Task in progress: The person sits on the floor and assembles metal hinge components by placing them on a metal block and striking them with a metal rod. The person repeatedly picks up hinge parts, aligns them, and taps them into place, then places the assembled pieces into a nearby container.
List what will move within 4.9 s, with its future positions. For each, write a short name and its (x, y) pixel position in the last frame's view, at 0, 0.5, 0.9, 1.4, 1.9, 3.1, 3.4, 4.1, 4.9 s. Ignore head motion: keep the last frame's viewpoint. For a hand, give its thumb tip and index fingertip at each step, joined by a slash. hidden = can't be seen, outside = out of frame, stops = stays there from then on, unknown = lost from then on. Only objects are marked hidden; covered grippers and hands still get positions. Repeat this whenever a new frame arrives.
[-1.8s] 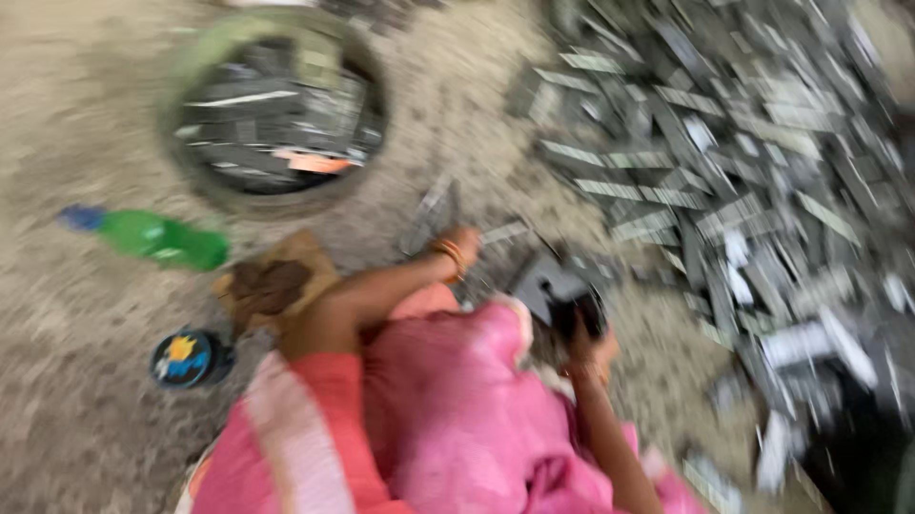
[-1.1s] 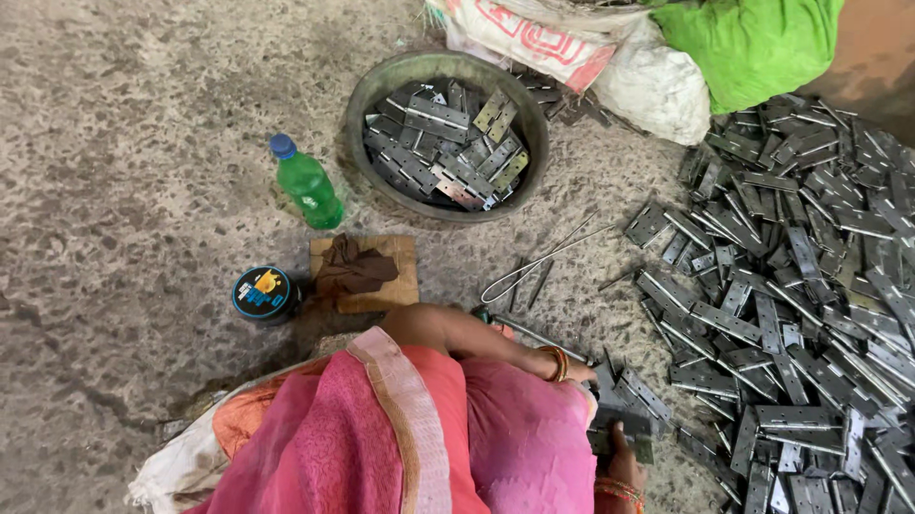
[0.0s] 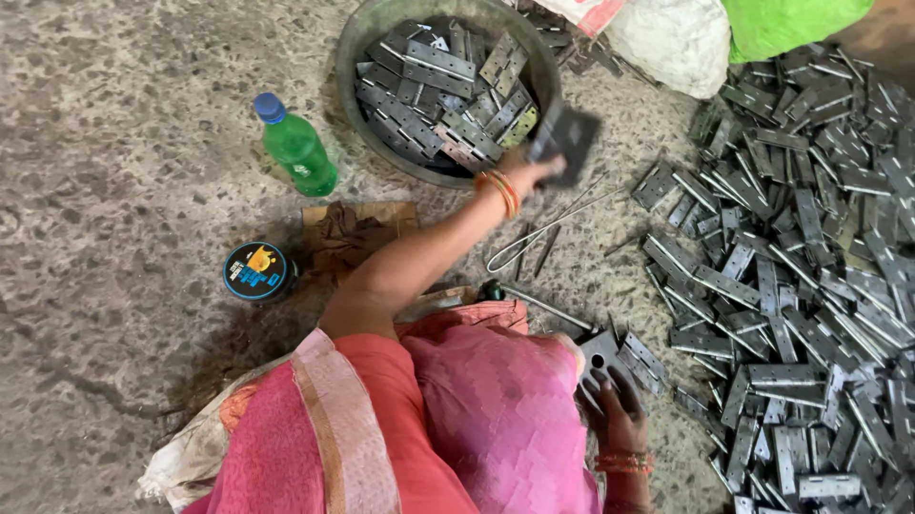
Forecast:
left hand: (565, 160)/(546, 150) (504, 208)/(502, 213) (561, 321)/(560, 314) (585, 360)/(595, 346) (598, 346)/(608, 344) (575, 309)/(568, 302) (604, 330)/(609, 320) (626, 317)/(635, 303) (637, 315)/(633, 301)
right hand: (609, 389)/(610, 371) (633, 480)/(635, 466) (629, 476)/(633, 461) (610, 466)/(612, 453) (607, 464)/(608, 449) (597, 453)/(602, 441) (587, 445)/(590, 432) (570, 439)/(572, 426) (568, 427)/(570, 416)

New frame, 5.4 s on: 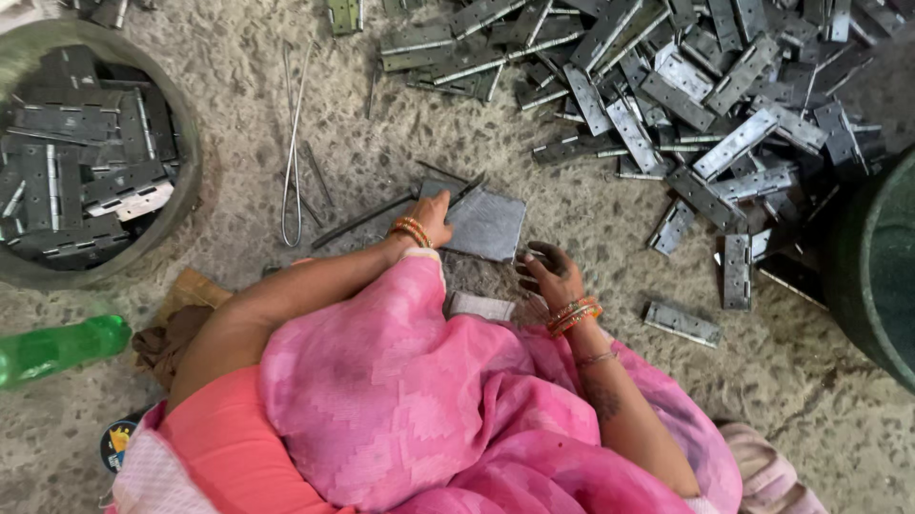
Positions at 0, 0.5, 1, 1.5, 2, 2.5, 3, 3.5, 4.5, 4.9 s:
silver steel hinge: (462, 194) (526, 247) (512, 241) (495, 227) stops
steel hinge with protruding pin: (572, 147) (572, 147) (572, 147) (572, 147) (572, 147) (576, 141) (477, 171) (418, 44) (447, 84) (457, 193)
left hand: (448, 224)/(442, 202) (501, 269)/(487, 250) (475, 234)/(481, 242) (470, 231)/(460, 221) (509, 189)/(510, 167) (526, 172)/(547, 143) (473, 172)/(459, 170) (420, 66)/(408, 45) (451, 125)/(441, 109) (452, 217)/(445, 204)
right hand: (529, 257)/(528, 245) (521, 241)/(519, 242) (514, 253)/(513, 244) (514, 258)/(524, 229) (519, 265)/(521, 244) (510, 278)/(511, 256) (521, 261)/(521, 241) (537, 253)/(535, 234) stops

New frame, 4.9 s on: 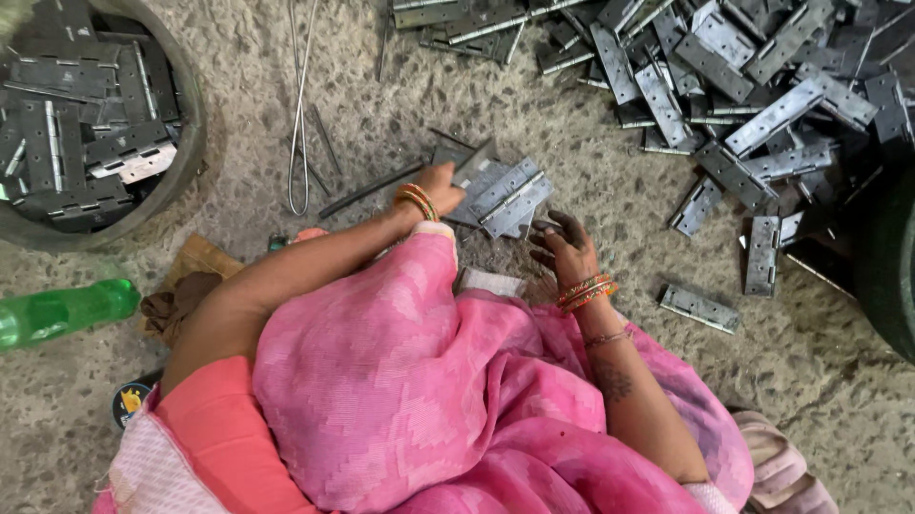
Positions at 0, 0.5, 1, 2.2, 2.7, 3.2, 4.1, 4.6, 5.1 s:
silver steel hinge: (512, 197) (518, 192) (526, 193) hidden (97, 96) stops
steel hinge with protruding pin: (470, 164) (600, 233) (622, 217) (615, 224) (579, 212) (555, 206) (551, 226) (545, 205) (513, 197)
metal striking rod with head: (372, 190) (372, 190) (372, 190) (372, 190) (384, 180) (383, 176) (666, 162) (484, 139) (374, 68)
left hand: (463, 189)/(456, 176) (516, 245)/(525, 194) (526, 211)/(539, 190) (409, 162)/(392, 155) (379, 188)/(376, 173) (371, 197)/(362, 177) (601, 185)/(623, 157) (472, 157)/(465, 153) (450, 112)/(459, 95)
right hand: (550, 231)/(549, 212) (602, 210)/(595, 214) (663, 194)/(625, 185) (623, 200)/(625, 204) (574, 197)/(594, 200) (542, 207)/(572, 208) (533, 214)/(546, 212) (540, 208)/(549, 204) (527, 212)/(537, 204)

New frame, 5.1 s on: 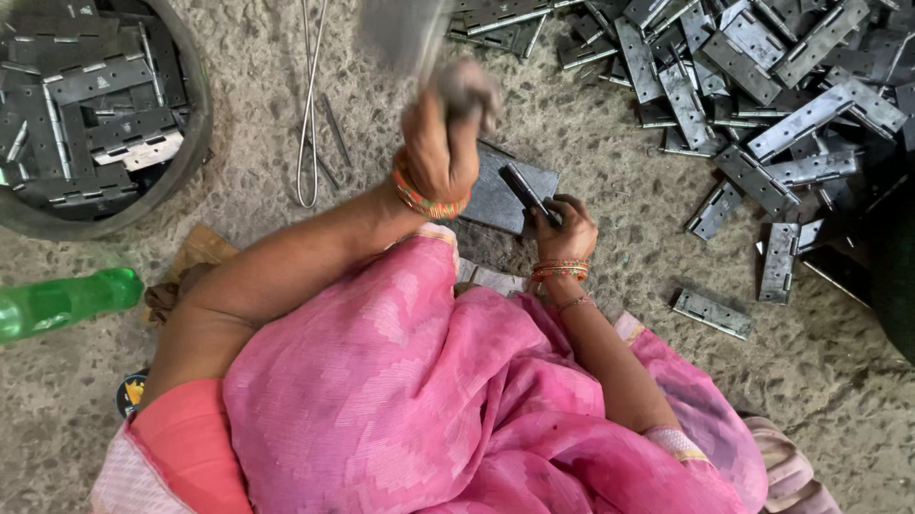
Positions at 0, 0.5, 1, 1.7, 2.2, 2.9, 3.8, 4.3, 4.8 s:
steel hinge with protruding pin: (526, 194) (528, 189) (526, 196) (548, 202) (549, 197) (550, 194) (578, 182) (549, 179) (532, 152)
metal striking rod with head: (463, 94) (534, 129) (494, 189) (486, 173) (518, 116) (512, 125) (459, 188) (467, 183) outside
left hand: (469, 106)/(479, 89) (503, 159)/(488, 156) (477, 209)/(464, 205) (467, 190)/(459, 180) (476, 167)/(468, 160) (480, 177)/(470, 169) (442, 213)/(426, 207) (443, 201)/(433, 199) (393, 39)/(400, 24)
right hand: (537, 209)/(548, 200) (538, 206)/(549, 198) (527, 217)/(534, 211) (558, 208)/(572, 207) (558, 209)/(570, 216) (560, 207)/(577, 206) (582, 179)/(586, 178) (551, 183)/(560, 190) (534, 160)/(542, 154)

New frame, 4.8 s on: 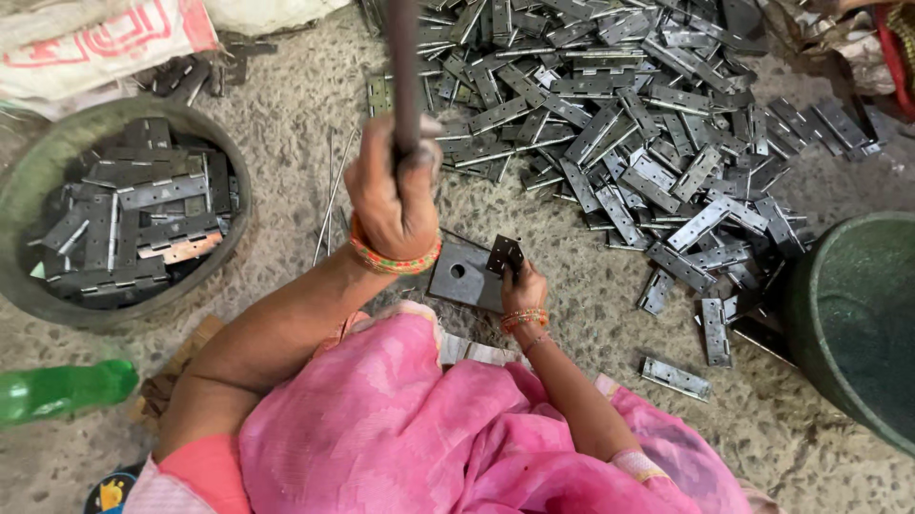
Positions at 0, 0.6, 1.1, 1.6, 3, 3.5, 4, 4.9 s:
steel hinge with protruding pin: (505, 257) (504, 265) (509, 275) (507, 270) (510, 272) (519, 272) (516, 288) (250, 208)
metal striking rod with head: (405, 64) (500, 111) (506, 265) (329, 157) (417, 101) (454, 246) (433, 243) (409, 251)
left hand: (424, 160)/(428, 152) (453, 183)/(449, 191) (479, 287)/(464, 287) (409, 220)/(420, 217) (426, 189)/(432, 186) (448, 258)/(431, 269) (471, 255)/(465, 246) (271, 193)/(276, 200)
right hand: (507, 263)/(513, 258) (506, 267)/(510, 261) (506, 281)/(506, 261) (508, 274)/(509, 265) (512, 269)/(519, 270) (520, 269)/(530, 269) (522, 274)/(518, 274) (519, 321)/(518, 319)

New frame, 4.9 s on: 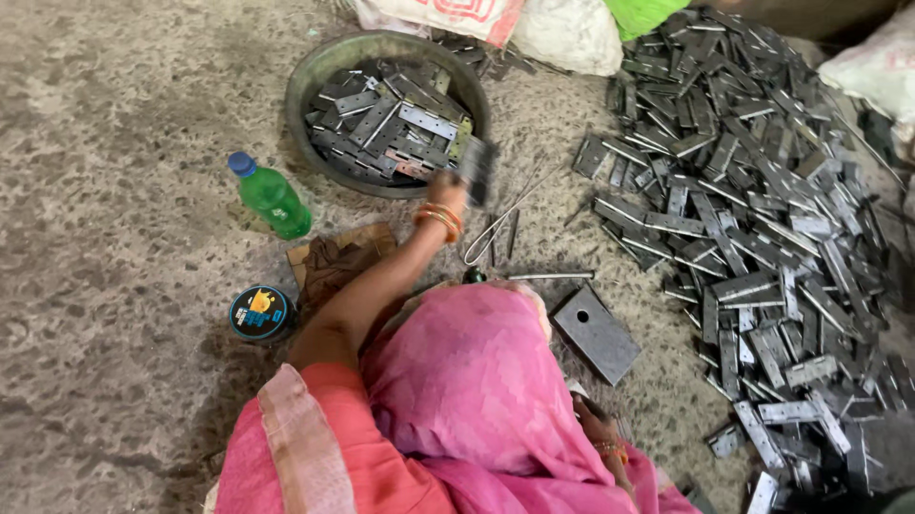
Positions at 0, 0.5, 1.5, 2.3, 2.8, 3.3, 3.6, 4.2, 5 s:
steel hinge with protruding pin: (473, 170) (394, 157) stops
grey steel hinge: hidden hidden hidden hidden (639, 242) (639, 242) (639, 242) (654, 246) (652, 258)
left hand: (471, 166)/(464, 172) (502, 235)/(499, 229) (520, 317)/(535, 306) (478, 320)/(490, 311) (336, 282)/(337, 273) (400, 173)/(402, 158) (520, 248)/(528, 233) (632, 243)/(632, 230) (635, 274)/(629, 258)
right hand: (571, 387)/(566, 385) (531, 382)/(531, 372) (498, 372)/(496, 356) (540, 368)/(548, 349) (625, 397)/(638, 389) (665, 383)/(673, 378) (627, 375)/(632, 368) (621, 377)/(624, 371) (625, 359)/(627, 353)

